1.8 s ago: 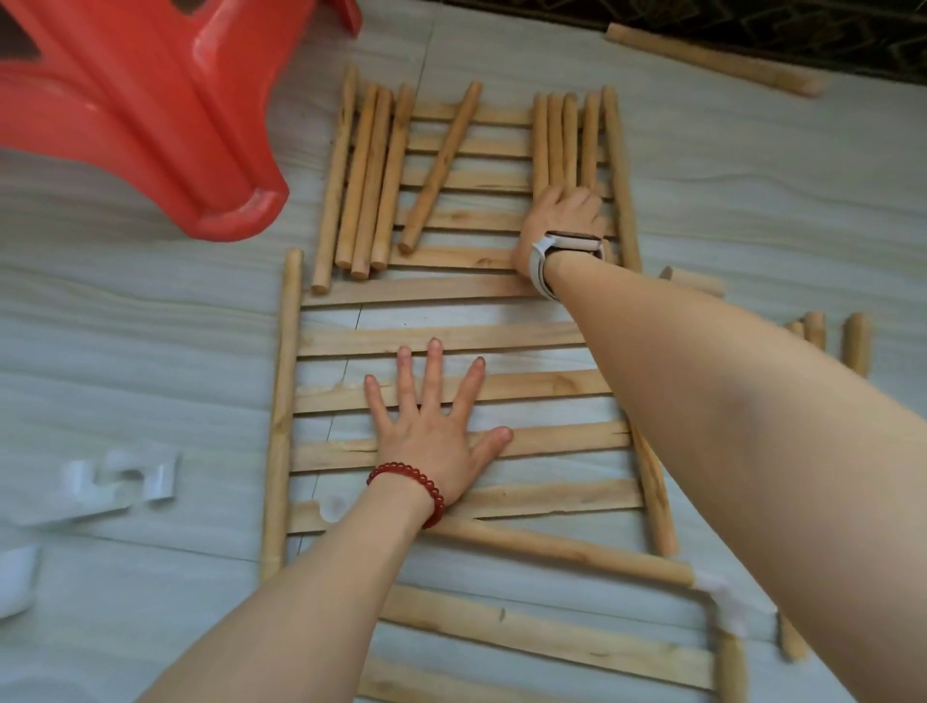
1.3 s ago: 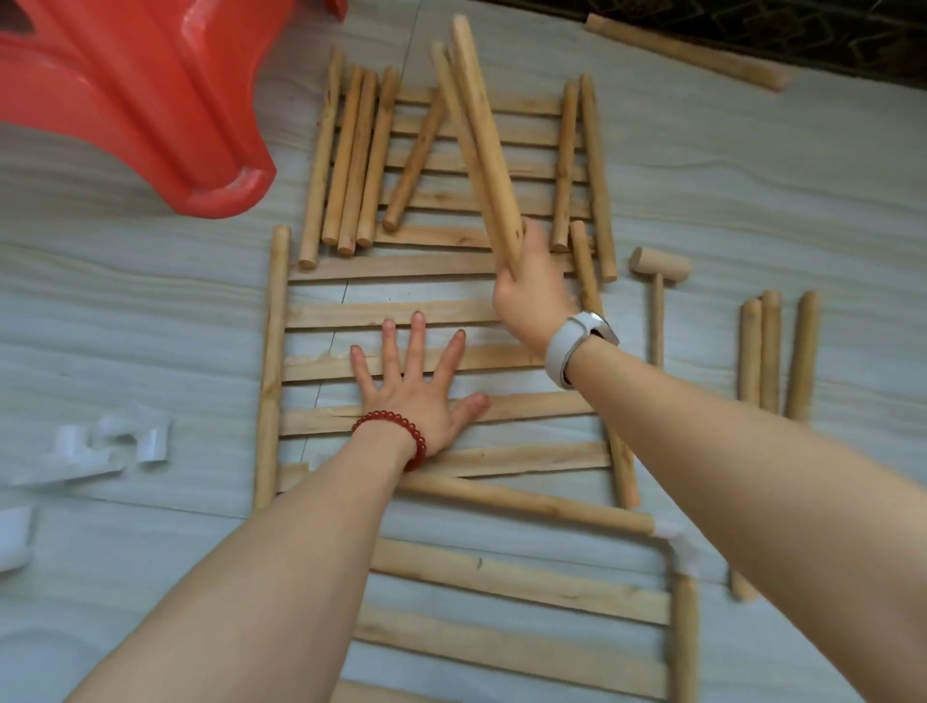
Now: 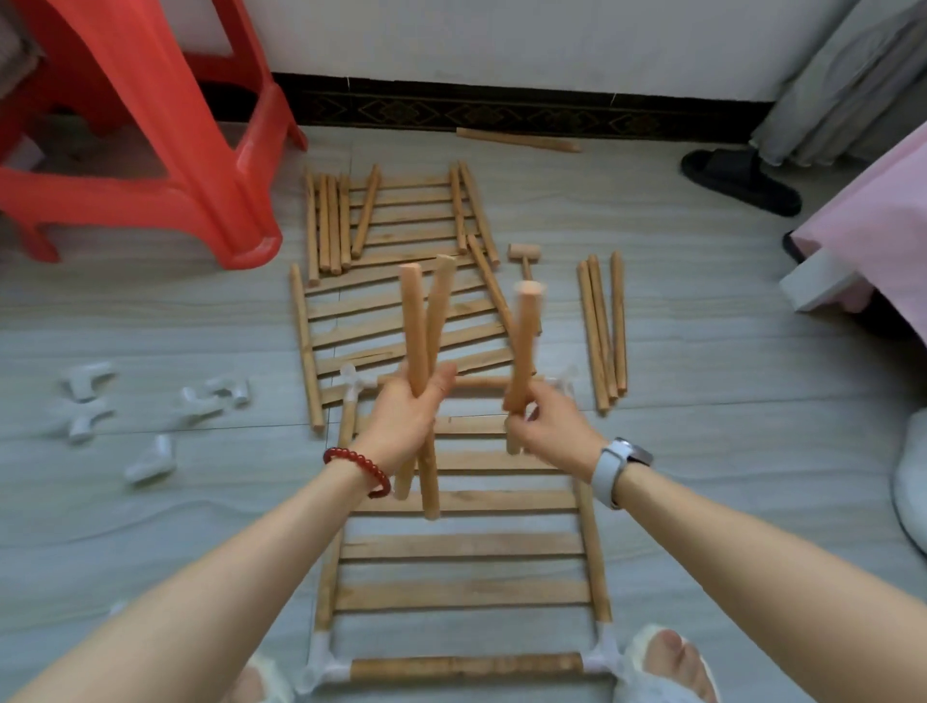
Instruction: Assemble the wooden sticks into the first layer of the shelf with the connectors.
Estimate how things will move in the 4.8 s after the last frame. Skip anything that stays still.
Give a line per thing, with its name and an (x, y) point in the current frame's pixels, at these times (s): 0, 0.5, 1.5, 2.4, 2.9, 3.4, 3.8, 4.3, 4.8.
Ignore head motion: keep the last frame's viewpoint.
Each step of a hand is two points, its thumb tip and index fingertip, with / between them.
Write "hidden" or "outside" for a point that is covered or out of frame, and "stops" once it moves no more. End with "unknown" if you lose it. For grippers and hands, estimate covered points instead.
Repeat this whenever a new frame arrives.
round wooden stick: (523, 362) (643, 351) (626, 331) (608, 333) (618, 328) stops
round wooden stick: (435, 384) (329, 386) (375, 354) (315, 390) (274, 374) (305, 421) (304, 385) (290, 378) (283, 392)
round wooden stick: (413, 370) (333, 347) (377, 345) (305, 353) (274, 378) (312, 435) (302, 419) (175, 436) (118, 419)
left hand: (449, 358)/(444, 364) (347, 359)/(349, 360) (382, 363)/(380, 375) (326, 356)/(328, 379) (305, 369)/(303, 379) (329, 416)/(321, 420) (317, 415)/(330, 402) (210, 430)/(216, 460) (170, 374)/(198, 422)
right hand: (505, 414)/(505, 413) (605, 346)/(594, 354) (588, 355)/(588, 370) (574, 356)/(563, 368) (514, 416)/(502, 420) (439, 397)/(419, 395) (289, 367)/(269, 346) (297, 312)/(277, 334) (275, 320)/(270, 336)

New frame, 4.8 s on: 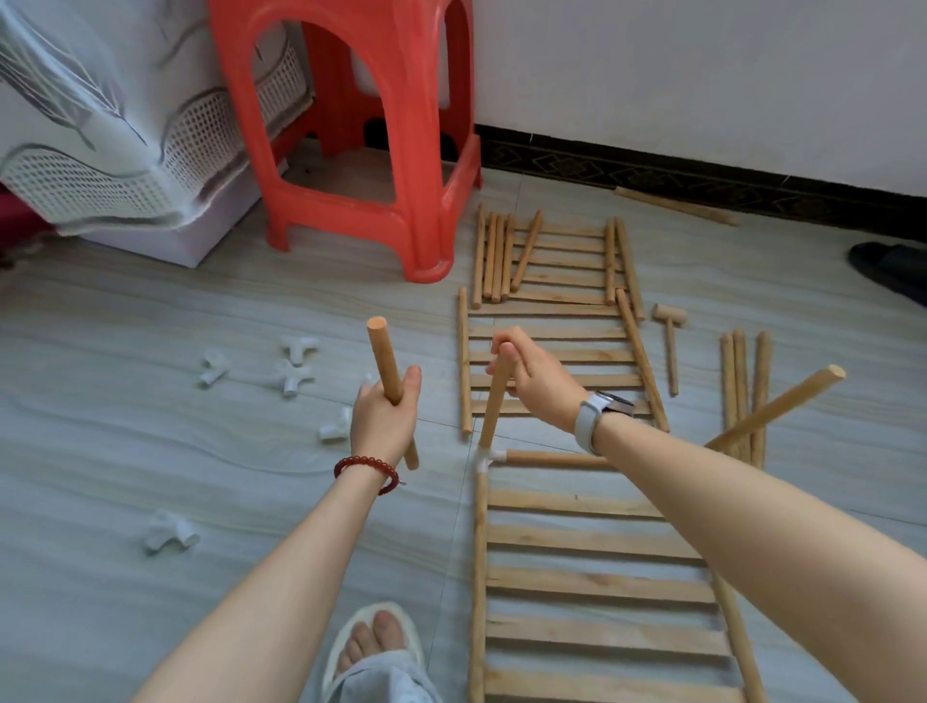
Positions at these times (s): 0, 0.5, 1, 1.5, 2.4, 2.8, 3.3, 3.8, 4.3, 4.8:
slatted wooden shelf panel with white corner connectors: (601, 591) (585, 509) (569, 532) stops
round wooden stick: (495, 399) (517, 350) (511, 336) (505, 323) stops
round wooden stick: (392, 391) (357, 307) (661, 440) outside outside outside outside outside stops
left hand: (410, 363)/(411, 403) (399, 279)/(402, 327) (579, 362)/(551, 383) (755, 688)/(705, 576) outside outside/(632, 686) (660, 679)/(647, 634) (629, 493)/(646, 441) (419, 427)/(432, 373) (458, 325)/(450, 300)
right hand: (501, 339)/(489, 350) (532, 300)/(522, 284) (573, 386)/(557, 360) outside outside outside outside (833, 557)/(763, 535) (577, 376)/(560, 376) (537, 299)/(534, 287)

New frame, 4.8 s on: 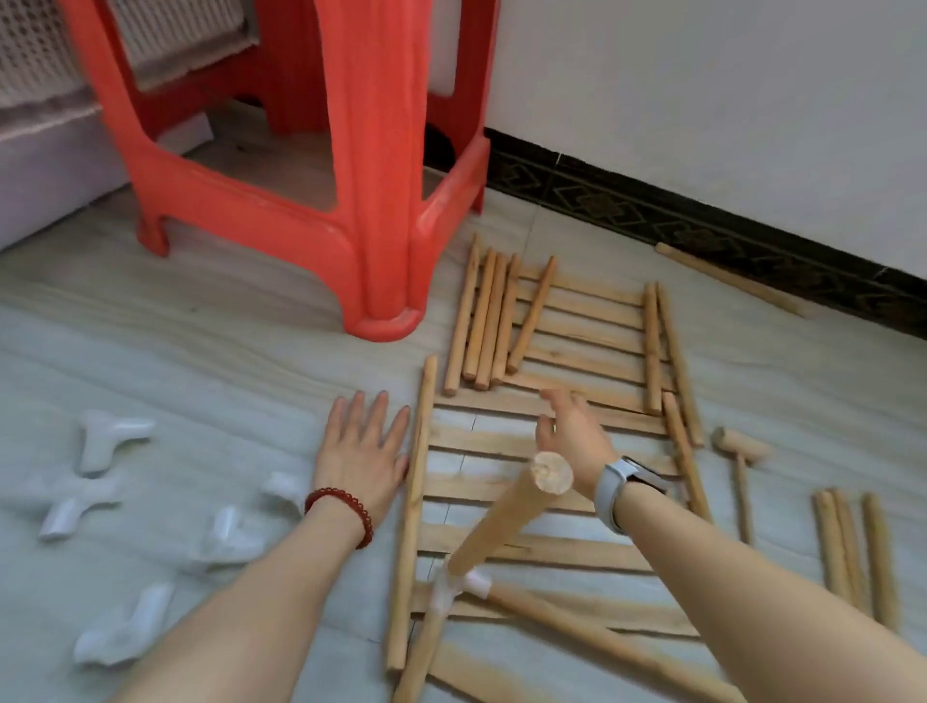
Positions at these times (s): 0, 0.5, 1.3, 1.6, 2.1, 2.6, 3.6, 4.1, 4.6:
round wooden stick: (505, 319) (500, 311) (545, 369) (585, 562) outside hidden hidden hidden hidden
round wooden stick: (532, 315) (526, 300) (570, 370) (617, 571) outside hidden hidden hidden hidden
left hand: (411, 436)/(404, 388) (401, 435)/(391, 420) (383, 437)/(384, 397) (352, 540)/(365, 512) outside unknown
right hand: (544, 409)/(540, 385) (483, 335)/(505, 329) (556, 436)/(557, 432) (591, 647)/(591, 638) outside outside outside outside outside

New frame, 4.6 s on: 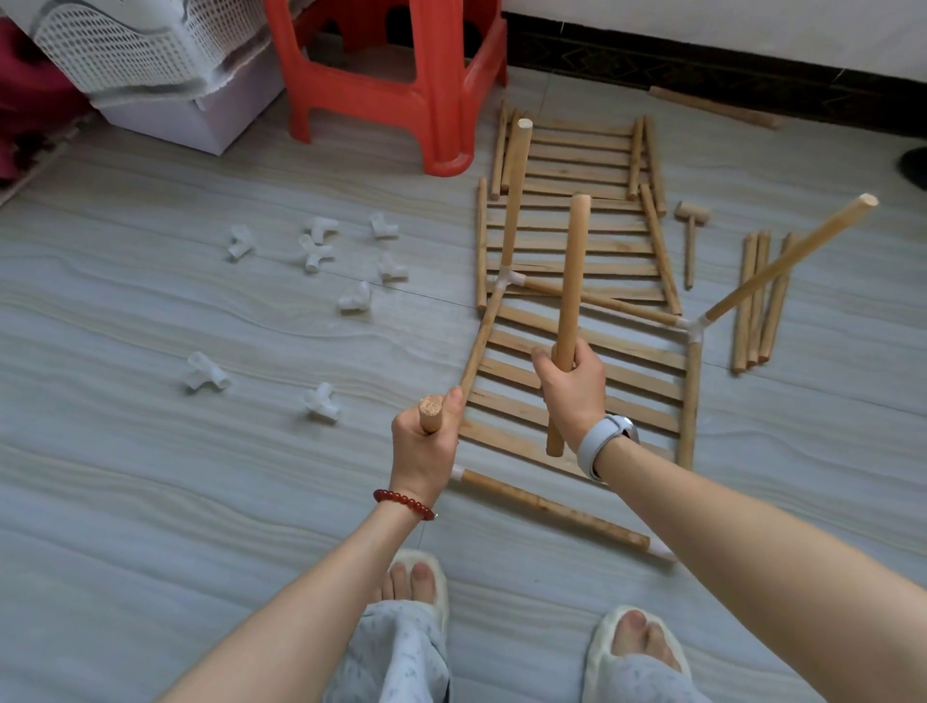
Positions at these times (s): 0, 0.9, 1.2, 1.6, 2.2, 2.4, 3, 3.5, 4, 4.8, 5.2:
round wooden stick: (433, 428) (415, 453) (414, 435) stops
round wooden stick: (568, 326) (539, 376) (482, 396) (381, 338) stops
white plastic connector: (322, 403) (322, 403) (322, 403) (327, 402) (357, 350) (399, 283) (497, 335) (405, 375) (393, 363) (398, 376) (418, 375)
left hand: (455, 387)/(455, 438) (447, 424)/(438, 467) (441, 460)/(438, 430) (328, 422)/(317, 397) (358, 331)/(356, 331) (382, 243)/(414, 268) (364, 341)/(372, 332) (356, 414)/(356, 352) (385, 408)/(378, 310) (358, 384)/(407, 310) (442, 356)/(420, 345)
right hand: (538, 347)/(549, 360) (517, 367)/(522, 379) (475, 397)/(468, 368) (439, 378)/(431, 350) (464, 358)/(451, 352) (412, 291)/(414, 242) (486, 318)/(475, 343) (421, 361)/(413, 373) (414, 350)/(413, 359) (491, 351)/(460, 352) (537, 343)/(505, 350)

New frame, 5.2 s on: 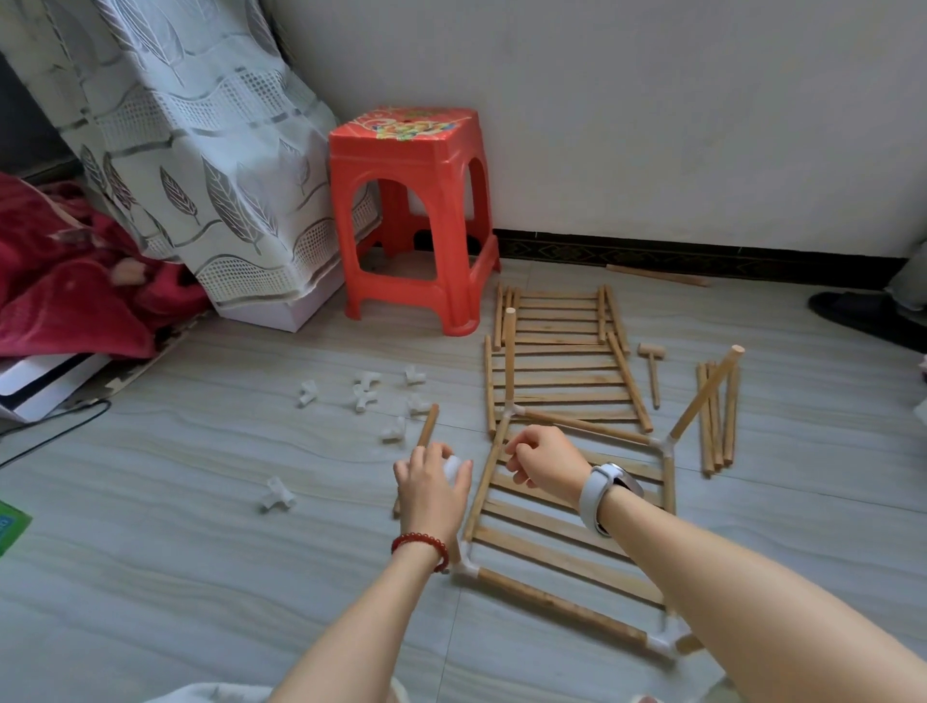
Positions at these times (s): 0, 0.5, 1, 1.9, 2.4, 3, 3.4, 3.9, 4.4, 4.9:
white plastic connector: (450, 470) (471, 509) (467, 489) hidden hidden (452, 480) stops
white plastic connector: (277, 496) (277, 496) (277, 496) (301, 502) (315, 448) hidden hidden hidden hidden hidden
white plastic connector: (394, 431) (394, 431) (394, 431) (395, 423) (372, 404) (395, 492) (417, 508) (474, 352) (873, 547) (858, 608)
left hand: (466, 454)/(451, 449) (483, 513)/(468, 518) (471, 502)/(481, 472) (316, 502)/(317, 500) (335, 442)/(330, 422) (356, 435)/(371, 406) (424, 524)/(419, 506) (486, 364)/(476, 324) (805, 522)/(805, 408) (723, 510)/(749, 477)
right hand: (524, 442)/(505, 448) (555, 454)/(540, 461) (512, 436)/(500, 438) (401, 440)/(382, 433) (375, 412)/(380, 404) (433, 391)/(425, 375) (463, 464)/(456, 453) (510, 368)/(508, 353) (850, 518)/(845, 518) (858, 573)/(832, 577)

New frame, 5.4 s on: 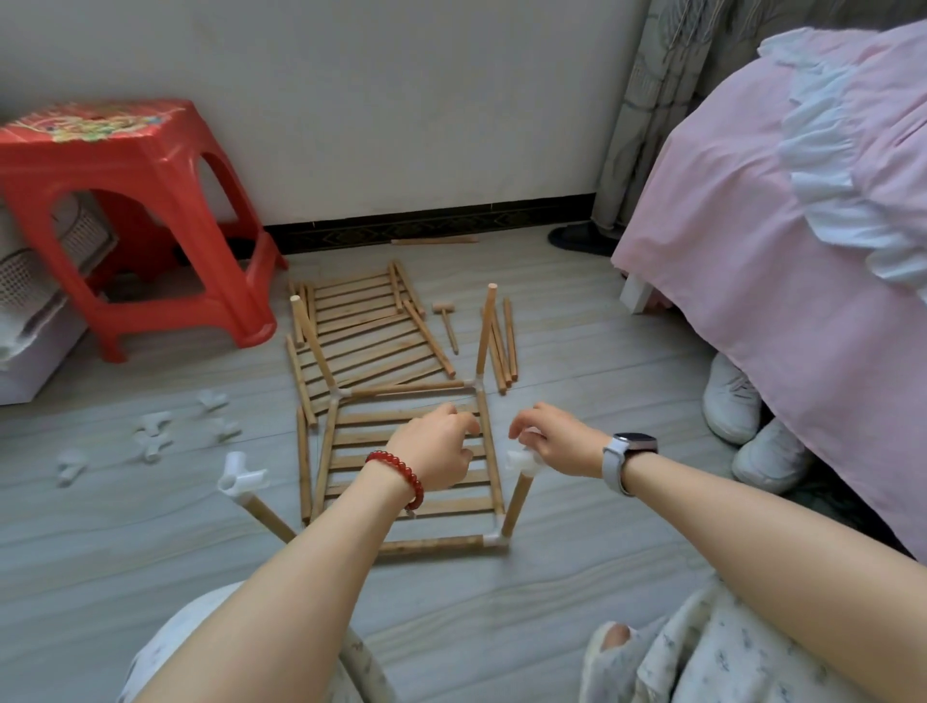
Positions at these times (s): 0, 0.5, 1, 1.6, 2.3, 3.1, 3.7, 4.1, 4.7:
slatted wooden shelf panel with white corner connectors: (410, 464) (410, 464) (410, 464) (412, 462) (457, 472) (474, 481) (514, 471) stops
round wooden stick: (485, 332) (485, 332) (485, 332) (485, 332) (470, 318) (450, 327) stops
round wooden stick: (314, 345) (314, 345) (314, 345) (314, 345) (323, 403) (351, 474) (400, 479) (398, 472) (433, 511)
round wooden stick: (517, 503) (517, 503) (517, 503) (518, 509) (595, 446) (619, 402) (628, 358) stops
round wooden stick: (272, 522) (272, 522) (272, 522) (272, 522) (437, 570) (541, 573) (624, 543) stops
white plastic connector: (239, 477) (239, 477) (239, 477) (239, 477) (436, 531) (539, 504) (679, 467) stops
white plastic connector: hidden hidden hidden hidden hidden (367, 430) (426, 411) (440, 392) (441, 444)
white plastic connector: (524, 459) (518, 457) (527, 469) (529, 465) (581, 412) (644, 347) (655, 308) stops
left hand: (472, 442)/(480, 416) (466, 434)/(472, 417) (460, 429)/(456, 412) (430, 439)/(429, 421) (451, 399)/(444, 385) (387, 381)/(385, 395) (405, 338)/(437, 367) (389, 446)/(389, 423) (426, 492)/(420, 456)
right hand: (520, 433)/(512, 438) (519, 434)/(524, 460) (532, 452)/(534, 464) (536, 449)/(532, 467) (611, 380)/(616, 361) (546, 531)/(563, 525) (413, 412)/(411, 393) (443, 393)/(439, 381) (439, 433)/(441, 449)

